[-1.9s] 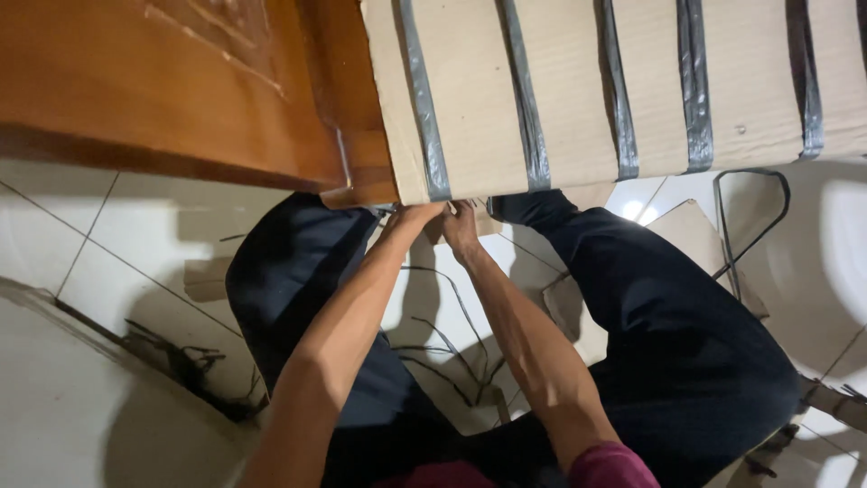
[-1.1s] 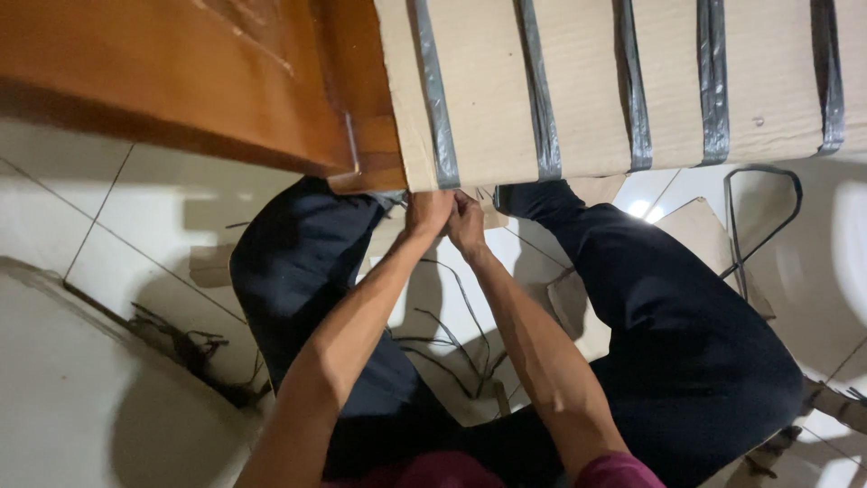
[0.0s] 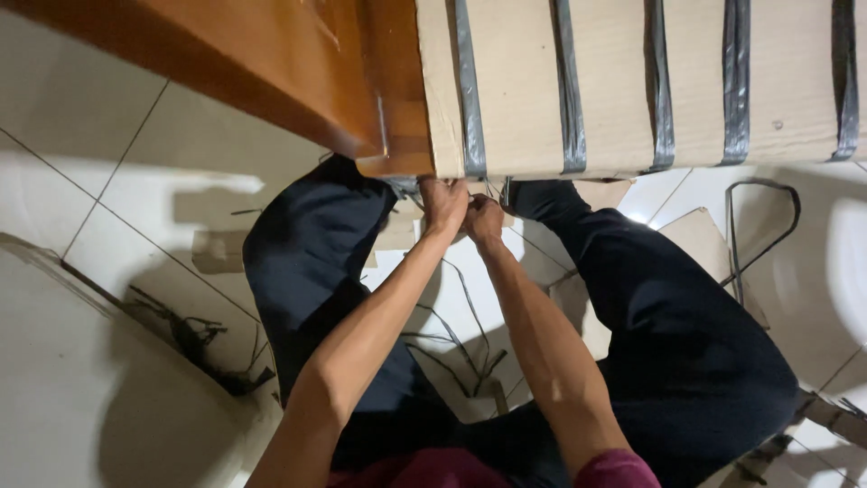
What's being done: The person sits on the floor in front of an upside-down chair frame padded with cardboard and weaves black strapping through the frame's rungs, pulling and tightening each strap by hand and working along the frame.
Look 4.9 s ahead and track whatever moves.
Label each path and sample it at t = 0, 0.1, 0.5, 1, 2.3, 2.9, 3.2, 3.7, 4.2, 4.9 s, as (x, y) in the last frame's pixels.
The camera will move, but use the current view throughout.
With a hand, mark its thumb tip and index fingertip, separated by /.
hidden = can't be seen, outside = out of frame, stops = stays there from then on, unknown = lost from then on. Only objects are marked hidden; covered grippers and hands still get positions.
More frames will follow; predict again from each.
short black plastic strap: (471, 198) (472, 203) (455, 229) (451, 193) (450, 204) (450, 203) (454, 204) (463, 195) (456, 197) (461, 185)
left hand: (460, 172)/(458, 162) (459, 173)/(457, 165) (460, 177)/(454, 175) (455, 203)/(459, 211) (451, 208)/(454, 206) (453, 206)/(451, 201) (452, 204)/(455, 205) (450, 208)/(453, 215) (457, 206)/(456, 216) (449, 190)/(452, 179)
right hand: (470, 201)/(469, 200) (462, 203)/(465, 205) (448, 231)/(445, 233) (455, 236)/(451, 229) (461, 207)/(453, 200) (469, 214)/(453, 193) (472, 215)/(466, 204) (491, 174)/(491, 168) (465, 206)/(461, 196) (470, 190)/(467, 184)

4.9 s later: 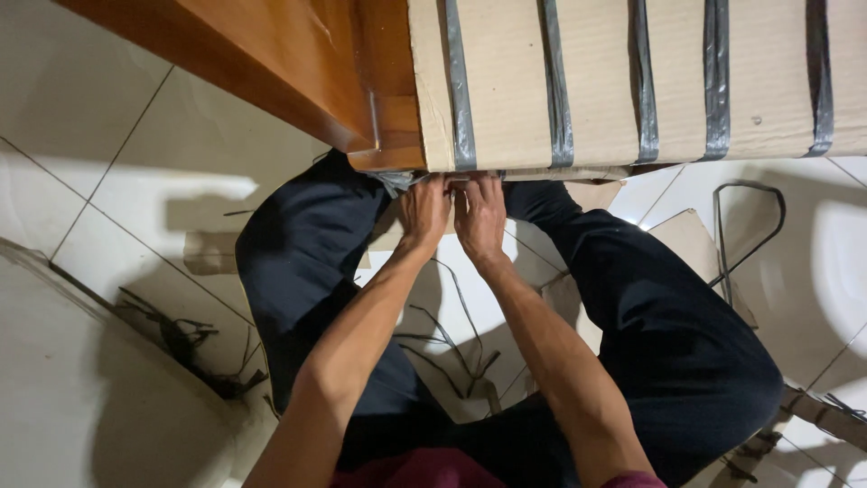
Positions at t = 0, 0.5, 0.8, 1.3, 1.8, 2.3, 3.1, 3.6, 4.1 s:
short black plastic strap: (451, 184) (455, 189) (455, 188) (456, 180) (457, 179) (456, 175) (456, 183) (457, 150) (457, 150)
long black plastic strap: (462, 298) (462, 298) (462, 298) (462, 298) (462, 298) (462, 298) (462, 298) (462, 298) (435, 259)
left hand: (441, 190)/(443, 179) (448, 180)/(450, 178) (452, 178)/(453, 176) (452, 176)/(452, 171) (451, 173)/(450, 170) (449, 174)/(451, 168) (448, 178)/(444, 176) (430, 195)/(431, 178) (437, 217)/(429, 209)
right hand: (460, 189)/(456, 182) (465, 181)/(467, 178) (467, 180)/(469, 179) (464, 178)/(463, 179) (461, 177)/(458, 184) (460, 175)/(453, 176) (453, 188)/(451, 185) (495, 223)/(502, 221) (464, 280)/(463, 263)

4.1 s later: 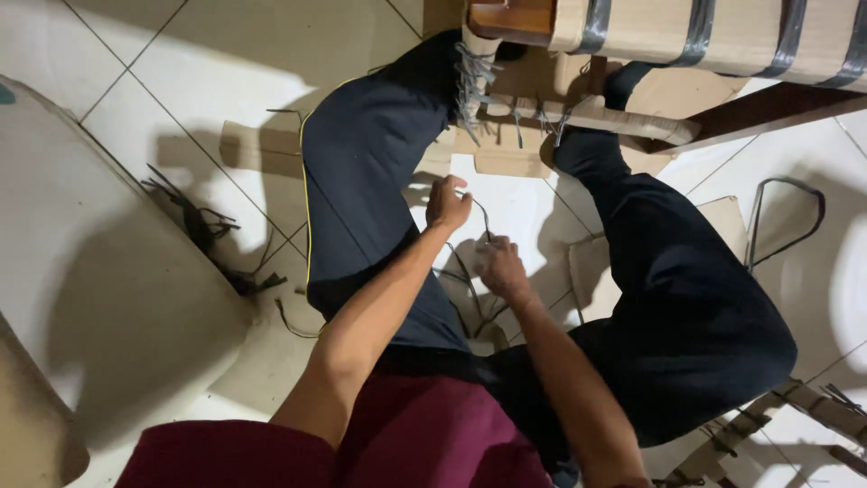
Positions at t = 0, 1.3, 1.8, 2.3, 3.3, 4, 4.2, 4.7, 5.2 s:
long black plastic strap: (485, 224) (509, 214) (518, 232) (523, 226) (537, 232) (521, 293) (484, 304) (463, 333) (489, 450)
black plastic strap: (463, 268) (464, 244) (473, 272) (471, 258) (519, 248) (500, 279) (468, 300) (452, 317) (469, 390)
left hand: (469, 194)/(462, 184) (477, 249)/(465, 250) (475, 233)/(471, 229) (471, 251)/(456, 256) (506, 233)/(503, 235) (497, 215)/(509, 237) (461, 196)/(465, 220) (424, 186)/(431, 208) (457, 244)/(462, 274)
right hand: (483, 259)/(485, 243) (495, 251)/(500, 241) (506, 237)/(511, 233) (523, 232)/(522, 231) (504, 248)/(498, 250) (498, 272)/(484, 277) (476, 286)/(468, 296) (479, 319)/(471, 328) (486, 311)/(479, 319)

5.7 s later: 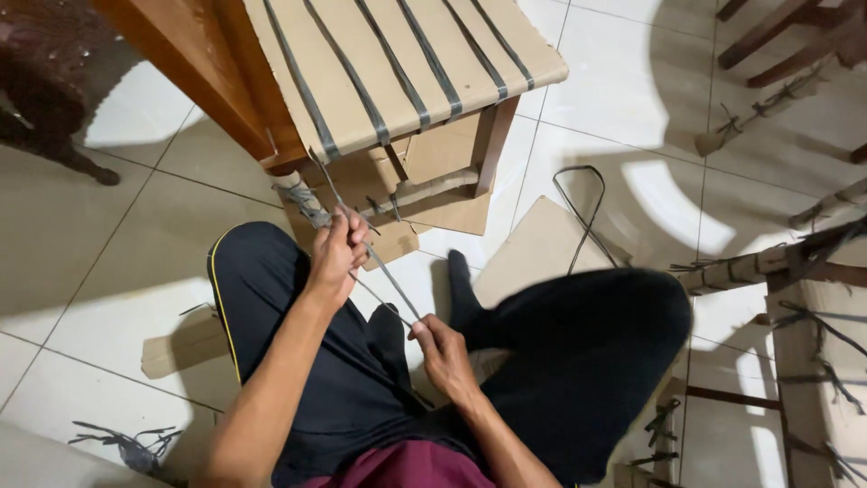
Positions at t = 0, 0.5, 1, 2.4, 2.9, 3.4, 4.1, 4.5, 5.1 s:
long black plastic strap: (390, 278) (407, 277) (391, 279) (422, 314) (616, 199) (465, 234) (428, 265) (430, 265) (430, 223)
black plastic strap: (379, 298) (397, 284) (385, 288) (412, 347) (530, 222) (471, 138) stops
left hand: (338, 207)/(355, 227) (359, 212)/(372, 225) (323, 220)/(338, 231) (378, 278)/(394, 293) (371, 296)/(379, 311) (401, 210)/(395, 204) (421, 221)/(413, 215) (419, 192)/(413, 171) (410, 198)/(405, 189)
right hand: (415, 326)/(414, 339) (431, 319)/(423, 337) (426, 317)/(423, 339) (441, 335)/(447, 336) (608, 197)/(596, 200) (463, 245)/(461, 256) (426, 236)/(423, 238) (427, 242)/(426, 238) (431, 232)/(428, 244)

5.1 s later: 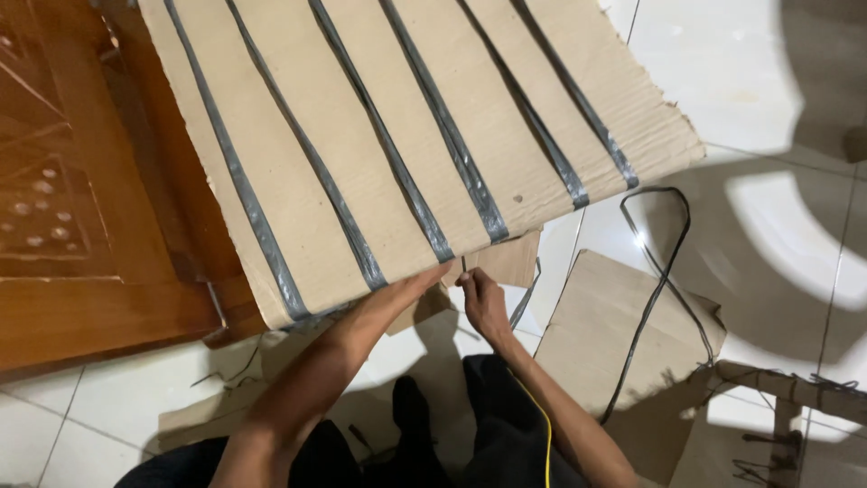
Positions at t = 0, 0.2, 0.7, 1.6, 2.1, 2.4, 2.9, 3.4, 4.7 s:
long black plastic strap: (465, 267) (449, 251) (446, 252) (441, 254) (441, 247) (441, 242) (440, 244) (447, 239) (448, 246)
left hand: (437, 238)/(430, 226) (445, 246)/(439, 239) (433, 241)/(429, 232) (393, 214)/(418, 194) (424, 200)/(412, 186) (407, 201)/(396, 177) (440, 248)/(430, 244) (450, 246)/(438, 241) (439, 237)/(436, 224)
right hand: (465, 273)/(462, 283) (458, 230)/(454, 225) (434, 214)/(442, 188) (442, 260)/(438, 267) (458, 272)/(460, 267) (451, 263)/(454, 264) (449, 230)/(452, 223) (445, 231)/(464, 204) (448, 245)/(447, 235)

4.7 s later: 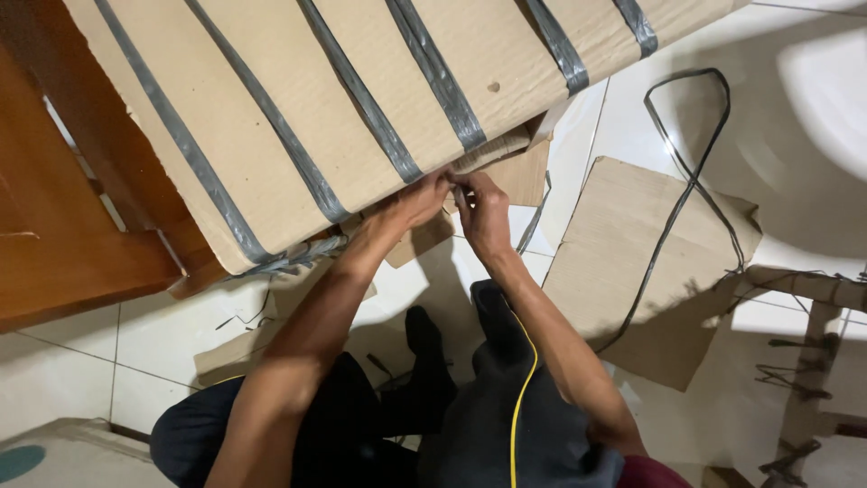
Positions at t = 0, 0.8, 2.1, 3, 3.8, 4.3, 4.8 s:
long black plastic strap: (458, 187) (457, 193) (453, 176) (445, 180) (461, 195) (468, 198) (479, 210)
left hand: (449, 179)/(445, 163) (434, 169)/(429, 167) (441, 189)/(439, 193) (432, 191)/(425, 185) (453, 181)/(449, 172) (432, 181)/(425, 157) (452, 182)/(432, 160)
right hand: (456, 186)/(453, 175) (465, 204)/(467, 212) (454, 175)/(450, 168) (451, 173)/(449, 170) (462, 184)/(460, 170) (466, 186)/(467, 171) (488, 219)/(489, 206)

